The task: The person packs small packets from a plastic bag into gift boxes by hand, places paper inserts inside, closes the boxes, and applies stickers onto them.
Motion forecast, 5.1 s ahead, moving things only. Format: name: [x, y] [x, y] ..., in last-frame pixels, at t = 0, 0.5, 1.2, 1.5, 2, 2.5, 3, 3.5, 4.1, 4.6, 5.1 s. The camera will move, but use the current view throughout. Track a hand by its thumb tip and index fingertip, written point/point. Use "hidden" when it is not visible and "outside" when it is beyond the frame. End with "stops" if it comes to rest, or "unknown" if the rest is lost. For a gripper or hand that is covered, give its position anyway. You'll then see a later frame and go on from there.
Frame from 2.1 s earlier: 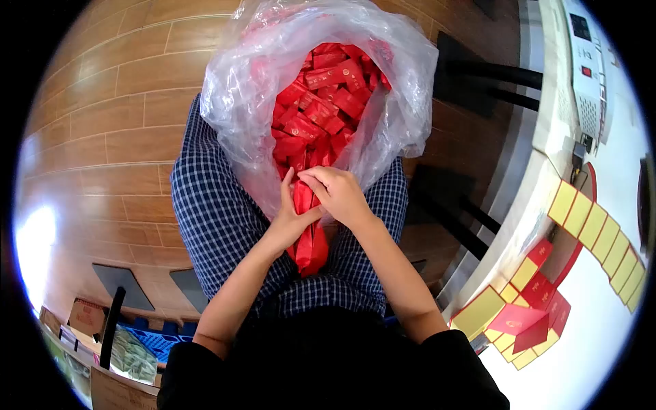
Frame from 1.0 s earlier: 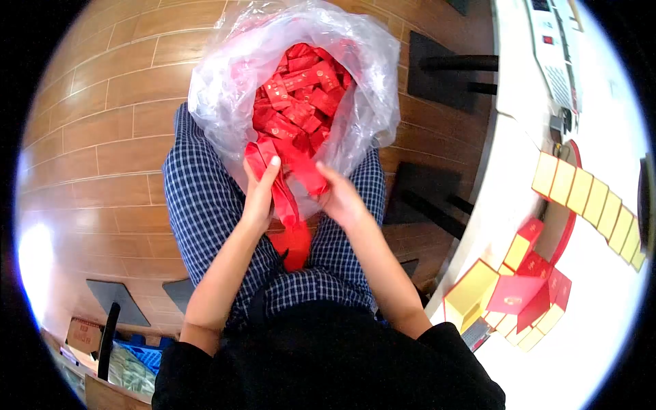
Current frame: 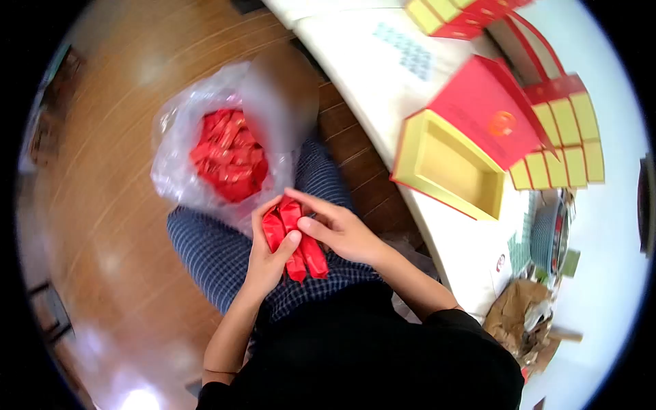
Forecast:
bunch of red packets: [293, 238] [469, 154] [452, 167] [449, 168] [442, 160] [432, 145] [417, 126] hidden hidden hidden hidden
bunch of red packets: hidden hidden hidden hidden hidden hidden hidden hidden hidden [220, 133] [211, 143]
left hand: [301, 231]/[281, 197] [479, 131]/[462, 108] [461, 128]/[437, 126] [455, 128]/[441, 124] [441, 177]/[436, 115] [446, 158]/[421, 118] [280, 139]/[293, 134] [177, 148]/[183, 143] [187, 138]/[195, 135] [193, 132]/[202, 138] [202, 133]/[210, 141]
right hand: [306, 223]/[293, 190] [491, 132]/[475, 120] [465, 138]/[448, 137] [456, 138]/[453, 134] [457, 136]/[449, 147] [439, 144]/[439, 144] [419, 139]/[420, 132] [254, 160]/[252, 155] [264, 167]/[265, 165] [232, 132]/[231, 135] [230, 147]/[220, 143]

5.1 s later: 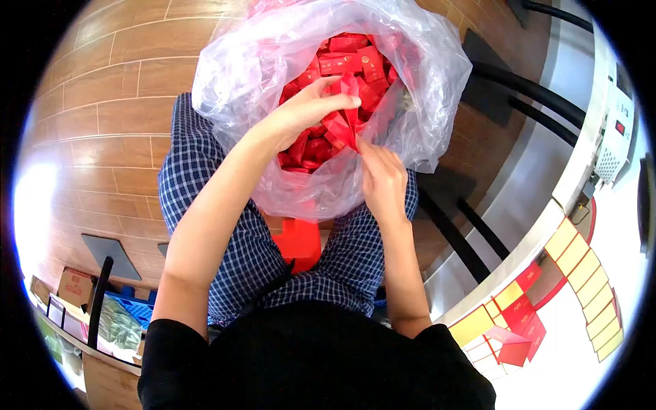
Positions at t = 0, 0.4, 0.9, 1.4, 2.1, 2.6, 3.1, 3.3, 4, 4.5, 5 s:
bunch of red packets: [345, 111] [352, 87] [353, 127] [352, 119] [317, 100] [312, 102] [333, 113] [335, 115] [318, 104] [310, 95] [348, 231]
left hand: [357, 97]/[336, 83] [349, 98]/[342, 75] [370, 149]/[363, 99] [365, 139]/[359, 86] [334, 80]/[310, 78] [328, 86]/[296, 80] [350, 114]/[351, 100] [349, 116]/[350, 100] [337, 88]/[300, 82] [329, 78]/[298, 68] [364, 213]/[354, 175]
right hand: [365, 159]/[361, 139] [403, 161]/[403, 151] [386, 107]/[384, 94] [373, 106]/[374, 94] [351, 102]/[357, 94] [337, 118]/[340, 119] [348, 127]/[342, 125] [359, 116]/[376, 94] [322, 76]/[320, 74] [373, 113]/[372, 101] [375, 210]/[377, 206]

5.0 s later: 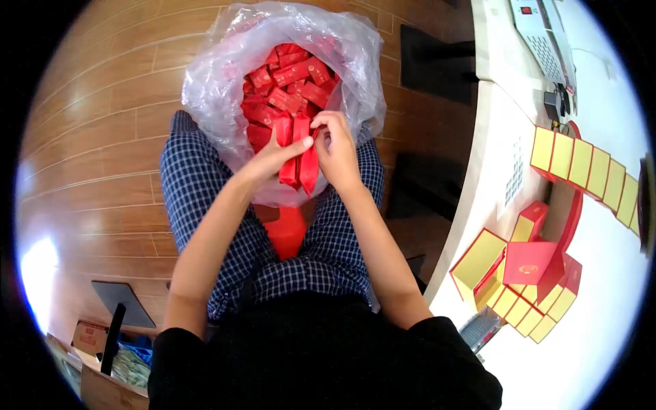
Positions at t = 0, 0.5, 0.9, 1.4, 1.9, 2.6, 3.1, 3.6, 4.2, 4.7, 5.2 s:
bunch of red packets: [297, 152] [346, 219] [477, 319] [515, 308] [495, 296] [487, 289] [492, 290] [492, 290] hidden hidden hidden
bunch of red packets: hidden hidden hidden hidden hidden hidden hidden hidden hidden [273, 107] [271, 88]
left hand: [309, 137]/[302, 125] [361, 200]/[337, 159] [470, 312]/[499, 268] [512, 310]/[534, 284] [510, 283]/[507, 263] [501, 266]/[509, 261] [340, 185]/[344, 181] [246, 96]/[252, 92] [252, 68]/[257, 68] [278, 107]/[270, 85] [274, 98]/[268, 75]
right hand: [319, 136]/[315, 125] [348, 261]/[358, 247] [475, 313]/[494, 289] [525, 303]/[530, 288] [511, 280]/[505, 268] [499, 273]/[498, 276] [473, 305]/[468, 309] [320, 163]/[326, 161] [279, 133]/[287, 118] [288, 104]/[274, 82] [266, 84]/[275, 63]

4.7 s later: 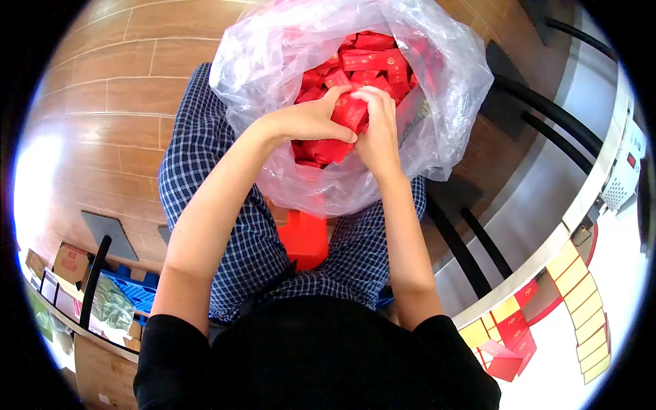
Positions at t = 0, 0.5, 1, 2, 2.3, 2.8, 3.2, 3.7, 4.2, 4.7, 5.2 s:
bunch of red packets: [342, 125] [351, 105] [333, 80] [333, 89] [320, 71] [319, 71] [333, 78] [318, 61] [353, 80] [363, 229] [450, 361]
left hand: [352, 135]/[344, 85] [353, 127]/[348, 74] [346, 96]/[326, 56] [357, 78]/[328, 63] [345, 65]/[320, 58] [343, 67]/[314, 58] [358, 75]/[324, 58] [344, 55]/[301, 46] [374, 94]/[340, 52] [389, 252]/[373, 175] [459, 364]/[474, 331]
right hand: [362, 126]/[357, 95] [347, 101]/[370, 72] [368, 75]/[363, 71] [350, 77]/[339, 78] [322, 98]/[326, 97] [362, 112]/[367, 108] [359, 102]/[347, 94] [300, 129]/[309, 116] [377, 131]/[377, 130] [432, 241]/[421, 208] [438, 371]/[462, 367]

